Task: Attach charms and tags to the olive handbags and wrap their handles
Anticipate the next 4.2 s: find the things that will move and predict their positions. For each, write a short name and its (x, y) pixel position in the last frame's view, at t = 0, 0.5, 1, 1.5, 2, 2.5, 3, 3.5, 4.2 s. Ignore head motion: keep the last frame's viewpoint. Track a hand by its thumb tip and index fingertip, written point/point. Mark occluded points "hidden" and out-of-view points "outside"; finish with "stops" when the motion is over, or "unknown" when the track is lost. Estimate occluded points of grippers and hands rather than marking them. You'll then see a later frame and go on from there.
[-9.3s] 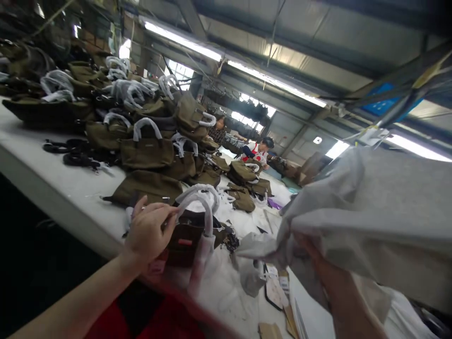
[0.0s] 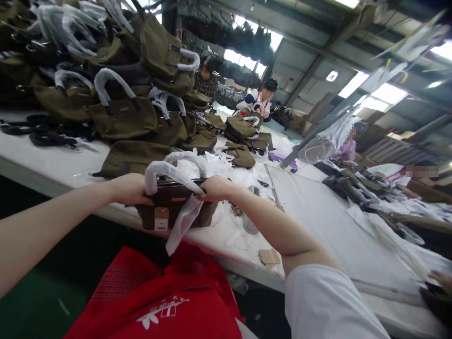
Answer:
olive handbag with white-wrapped handles: (177, 207) (163, 198) (176, 202) (175, 206) (169, 209) (174, 206) (170, 215) (165, 218) (160, 226)
right hand: (197, 198)/(205, 196) (178, 191)/(181, 191) (197, 180)/(203, 187) (200, 184)/(206, 194) (200, 188)/(205, 196) (223, 187)/(222, 186) (220, 193)/(216, 195) (222, 195)/(216, 195) (217, 195)/(211, 196)

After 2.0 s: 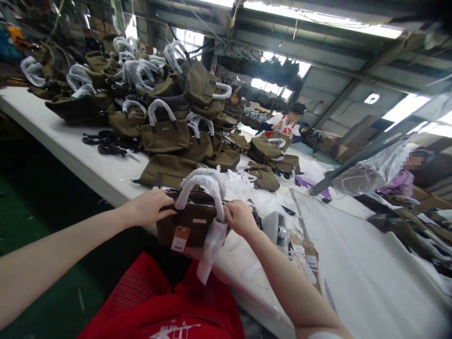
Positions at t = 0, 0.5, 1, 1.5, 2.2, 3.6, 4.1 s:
olive handbag with white-wrapped handles: (192, 223) (197, 221) (193, 230) (189, 233) (183, 240) (187, 226) (184, 235)
right hand: (223, 206)/(227, 215) (247, 210)/(246, 209) (244, 215)/(238, 217) (246, 219)/(238, 217) (240, 218)/(234, 217) (245, 218)/(242, 217) (220, 246)/(223, 233)

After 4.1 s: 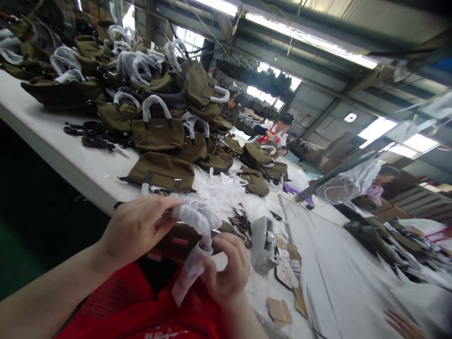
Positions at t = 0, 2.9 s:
olive handbag with white-wrapped handles: (177, 240) (127, 283)
left hand: (171, 214)/(175, 208) (140, 249)/(136, 249)
right hand: (213, 252)/(217, 238) (222, 248)/(219, 245)

